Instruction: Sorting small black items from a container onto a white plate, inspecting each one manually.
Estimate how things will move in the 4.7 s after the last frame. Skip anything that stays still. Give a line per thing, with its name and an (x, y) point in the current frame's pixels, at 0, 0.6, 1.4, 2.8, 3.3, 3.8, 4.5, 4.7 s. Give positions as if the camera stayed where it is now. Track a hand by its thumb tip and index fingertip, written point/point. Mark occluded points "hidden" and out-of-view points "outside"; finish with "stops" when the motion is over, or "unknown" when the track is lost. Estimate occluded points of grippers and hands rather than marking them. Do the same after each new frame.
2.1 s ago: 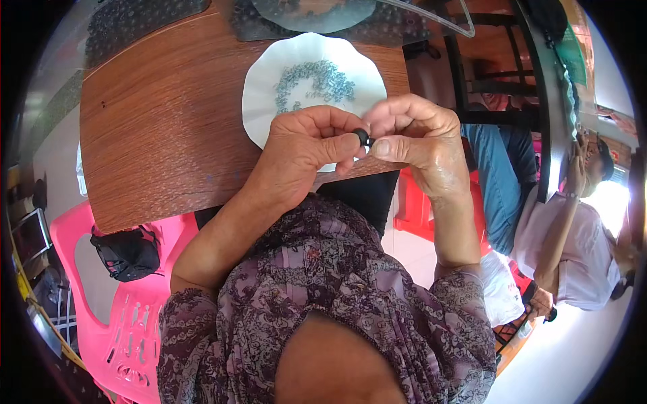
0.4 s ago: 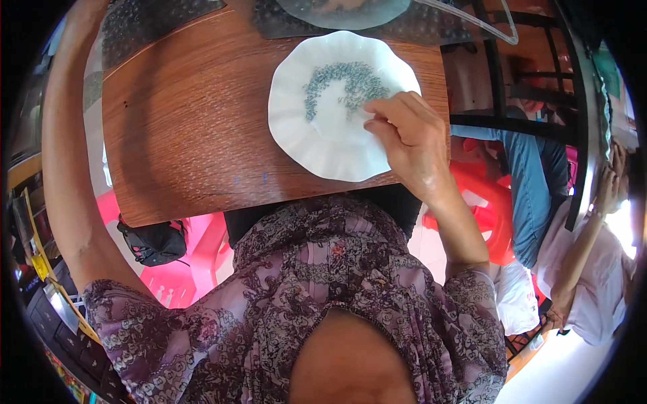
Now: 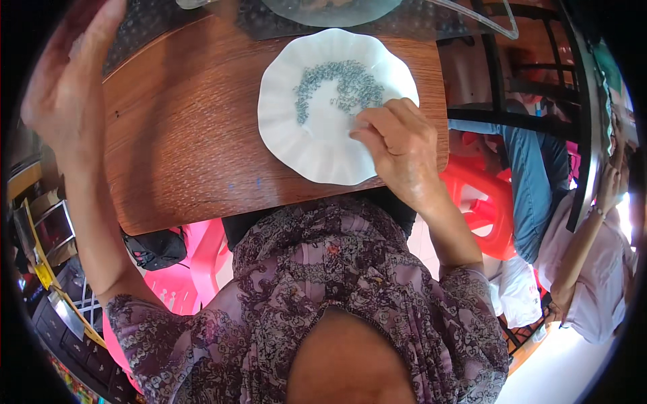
black round cord-lock bead: hidden hidden hidden (364, 137) (352, 145) (352, 150) (356, 165) (347, 141)
small metal spring: hidden hidden hidden (386, 139) (367, 150) (359, 152) (352, 145) (350, 143)
right hand: (364, 132)/(369, 122) (357, 135)/(361, 129) (352, 128)/(354, 117) (395, 150)/(402, 130) (370, 162)/(379, 144) (368, 162)/(374, 150) (363, 169)/(372, 160) (374, 148)/(380, 143)

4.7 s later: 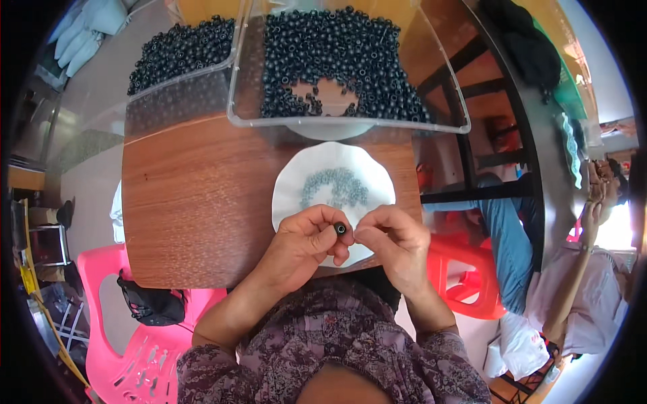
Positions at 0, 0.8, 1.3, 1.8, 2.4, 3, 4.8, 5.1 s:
black round cord-lock bead: (340, 228) (347, 221) (344, 210) (350, 225) (357, 231) (361, 239) (359, 253) (261, 193)
small black plunger: hidden hidden hidden (363, 227) (366, 234) (369, 241) hidden hidden
left hand: (335, 229)/(346, 223) (341, 222)/(351, 216) (339, 211)/(349, 204) (339, 223)/(352, 215) (348, 230)/(359, 220) (359, 242)/(363, 231) (353, 250)/(360, 244) (257, 196)/(254, 181)
right hand: (360, 233)/(364, 229) (324, 86)/(313, 88) (332, 50)/(329, 55) (369, 230)/(369, 213) (370, 236)/(374, 222) (372, 243)/(376, 229) (361, 260)/(354, 239) (358, 222)/(353, 205)

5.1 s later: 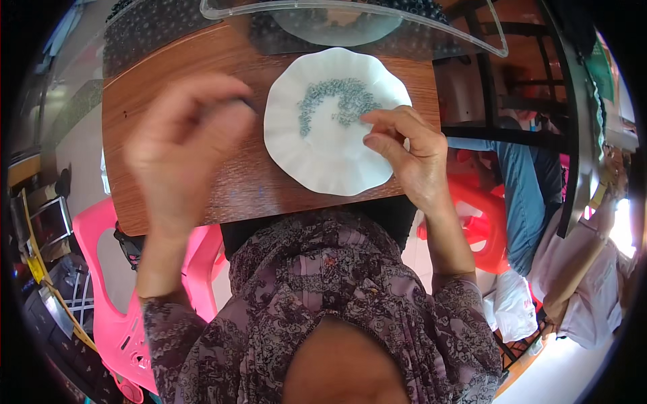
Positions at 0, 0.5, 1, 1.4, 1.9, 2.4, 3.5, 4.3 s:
black round cord-lock bead: hidden hidden hidden hidden hidden outside (366, 101) (341, 115)
small black plunger: hidden hidden hidden hidden hidden outside hidden (331, 147)
small metal spring: hidden hidden hidden hidden hidden (353, 131) hidden (344, 115)
right hand: (369, 145)/(364, 124) (348, 126)/(347, 124) (344, 129)/(347, 121) (353, 134)/(364, 122) (359, 143)/(366, 133) (364, 140)/(362, 129) (386, 119)/(373, 102) (352, 151)/(351, 138)

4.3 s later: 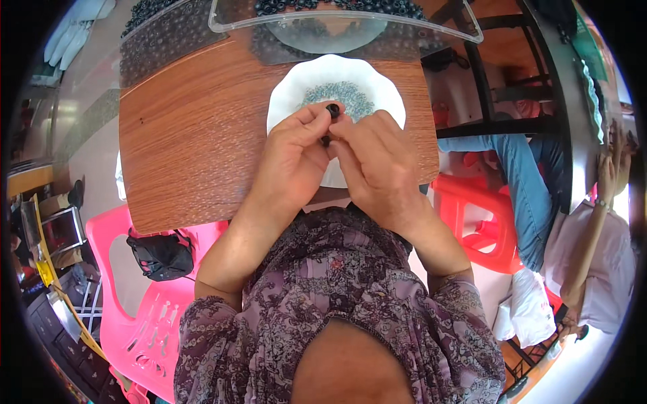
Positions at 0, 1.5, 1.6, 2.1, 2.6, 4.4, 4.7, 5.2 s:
black round cord-lock bead: (333, 111) (343, 110) (343, 106) (346, 107) (352, 114) (373, 153) (373, 159) (373, 166)
small black plunger: (326, 140) (337, 143) (340, 142) (354, 141) (368, 142) (381, 155) (380, 162) hidden
small metal spring: (335, 111) (346, 109) (346, 106) (348, 106) (355, 114) hidden hidden hidden
left hand: (319, 106)/(336, 104) (334, 107)/(353, 111) (332, 104)/(351, 107) (336, 104)/(354, 102) (341, 115)/(358, 108) (368, 153)/(373, 150) (370, 157)/(374, 154) (374, 167)/(375, 166)
right hand: (344, 142)/(340, 129) (370, 143)/(370, 131) (364, 146)/(362, 132) (351, 150)/(344, 135) (374, 147)/(376, 135) (382, 162)/(386, 142) (381, 169)/(373, 141) (373, 174)/(370, 160)

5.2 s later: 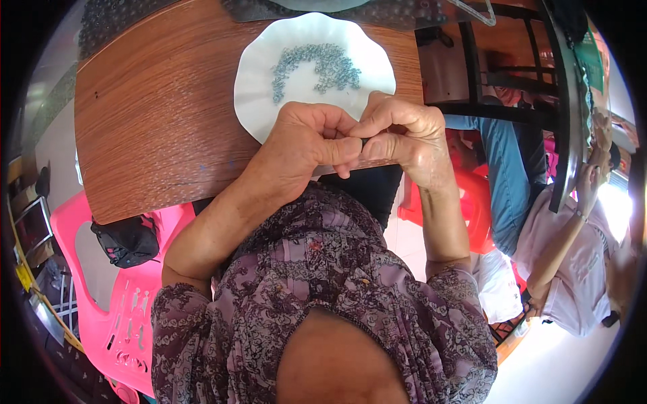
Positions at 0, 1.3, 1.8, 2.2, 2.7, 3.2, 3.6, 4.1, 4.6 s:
black round cord-lock bead: (363, 143) (218, 65) hidden hidden hidden hidden hidden hidden hidden
black round cord-lock bead: hidden hidden hidden hidden hidden outside (348, 19) (355, 72) (337, 116)
left hand: (363, 144)/(363, 142) (221, 77)/(217, 51) unknown
right hand: (363, 153)/(359, 135) (353, 126)/(345, 105) (339, 102)/(337, 86) (337, 106)/(338, 90) (334, 118)/(333, 103) (345, 93)/(342, 76) (369, 55)/(378, 13) (357, 87)/(361, 62) (335, 127)/(347, 106)

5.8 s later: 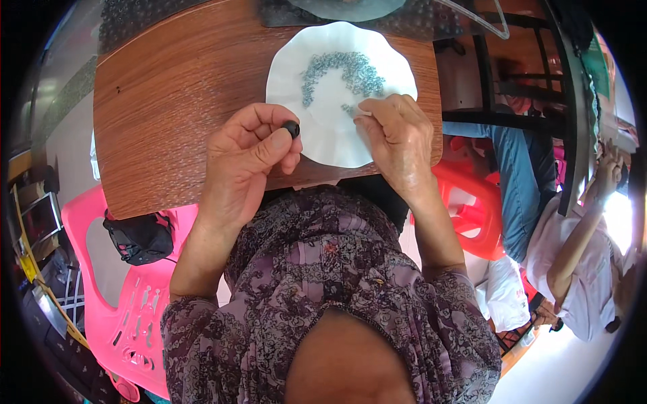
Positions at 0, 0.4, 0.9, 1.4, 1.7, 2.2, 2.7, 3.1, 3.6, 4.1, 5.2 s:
black round cord-lock bead: (291, 129) (292, 130) (293, 130) (295, 129) (307, 129) (354, 131) (367, 128) (363, 120) (366, 104) (363, 91) (363, 87)
small metal spring: hidden hidden hidden hidden (363, 110) (378, 129) (376, 127) (372, 117) (368, 104) (365, 91) (366, 87)
left hand: (283, 131)/(291, 120) (283, 130)/(293, 120) (286, 129)/(294, 121) (289, 127)/(296, 120) (299, 128)/(308, 118) (347, 129)/(358, 121) (358, 125)/(370, 118) (357, 118)/(369, 114) (355, 100)/(370, 98) (352, 86)/(366, 89) (352, 86)/(365, 82)
right hand: (367, 119)/(369, 110) (366, 117)/(365, 105) (374, 111)/(371, 94) (360, 113)/(359, 101) (369, 117)/(373, 106) (382, 137)/(389, 121) (376, 139)/(388, 122) (375, 142)/(378, 118) (397, 107)/(412, 73) outside (406, 45)/(405, 25)

